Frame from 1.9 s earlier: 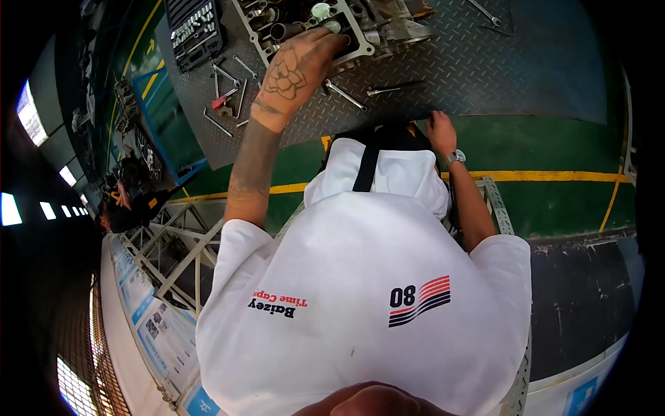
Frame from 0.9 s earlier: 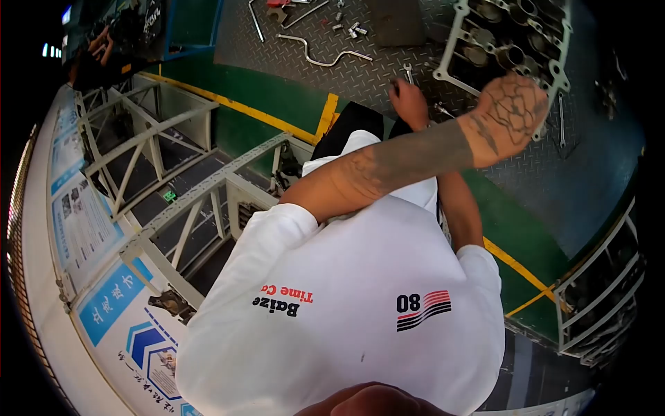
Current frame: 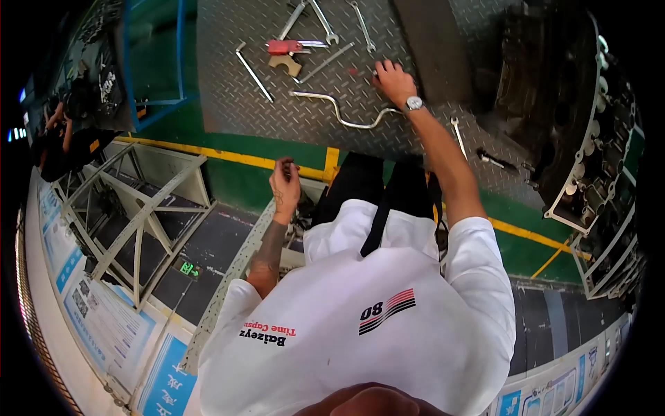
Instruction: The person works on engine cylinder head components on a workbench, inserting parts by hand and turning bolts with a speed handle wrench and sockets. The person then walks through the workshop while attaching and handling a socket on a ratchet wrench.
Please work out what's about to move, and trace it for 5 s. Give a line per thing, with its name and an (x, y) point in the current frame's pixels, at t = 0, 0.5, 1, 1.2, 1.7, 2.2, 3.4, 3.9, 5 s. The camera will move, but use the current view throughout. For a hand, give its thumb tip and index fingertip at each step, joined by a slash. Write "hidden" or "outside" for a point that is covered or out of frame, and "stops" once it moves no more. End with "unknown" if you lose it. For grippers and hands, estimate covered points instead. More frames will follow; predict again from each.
ratchet wrench with black handle: (497, 161) (497, 161) (497, 161) (497, 161) (507, 171) hidden (531, 320) (528, 303) (563, 311)
handful of chrome sockets: (394, 90) (390, 91) (424, 223) (446, 244) (480, 257) hidden hidden hidden hidden
single metal socket: (287, 170) (327, 159) (420, 154) (475, 162) hidden hidden (562, 319) hidden hidden
left hand: (294, 163)/(293, 160) (338, 157)/(339, 152) (427, 158)/(423, 154) (472, 167)/(475, 157) (492, 182)/(497, 172) (542, 291)/(544, 282) (558, 315)/(569, 321) (551, 301)/(567, 314) (578, 306)/(577, 305)
right hand: (375, 77)/(378, 66) (386, 77)/(384, 78) (435, 214)/(427, 220) (461, 240)/(454, 242) (502, 248)/(488, 258) (522, 284)/(524, 277) (533, 328)/(531, 323) (532, 311)/(529, 306) (571, 312)/(566, 308)

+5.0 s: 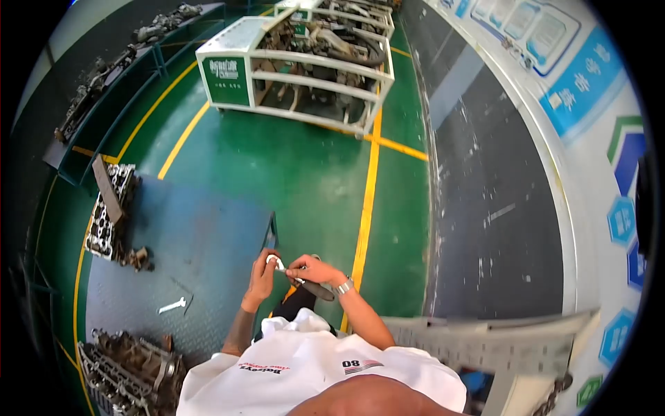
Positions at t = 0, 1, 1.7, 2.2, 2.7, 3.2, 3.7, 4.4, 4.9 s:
ratchet wrench with black handle: (301, 281) (265, 68) (168, 59) (163, 31) (182, 14) outside outside outside outside
left hand: (273, 258)/(277, 258) (246, 57)/(248, 57) (155, 56)/(154, 59) (158, 26)/(159, 28) (180, 9)/(182, 12) outside outside outside outside
right hand: (285, 274)/(291, 282) (272, 72)/(272, 76) (157, 62)/(159, 64) (161, 29)/(160, 32) (181, 14)/(181, 16) outside outside outside outside

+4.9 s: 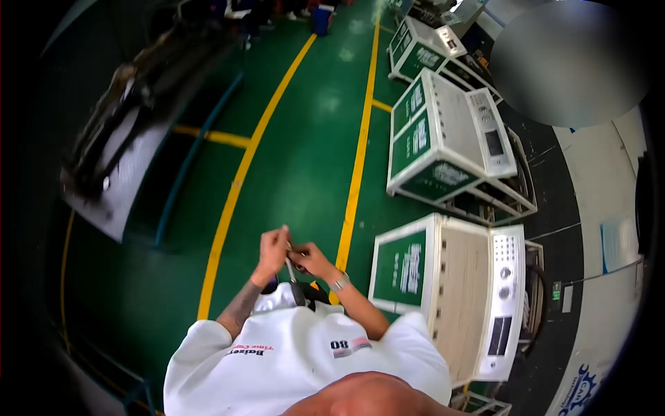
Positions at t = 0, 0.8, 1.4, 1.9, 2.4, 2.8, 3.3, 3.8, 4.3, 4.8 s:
ratchet wrench with black handle: (293, 278) (360, 33) (391, 9) outside outside outside outside outside stops
left hand: (287, 230)/(289, 244) (354, 25)/(354, 26) (392, 4)/(391, 5) outside outside outside outside outside stops
right hand: (291, 260)/(291, 265) (355, 27)/(353, 31) (390, 8)/(389, 10) outside outside outside outside outside stops

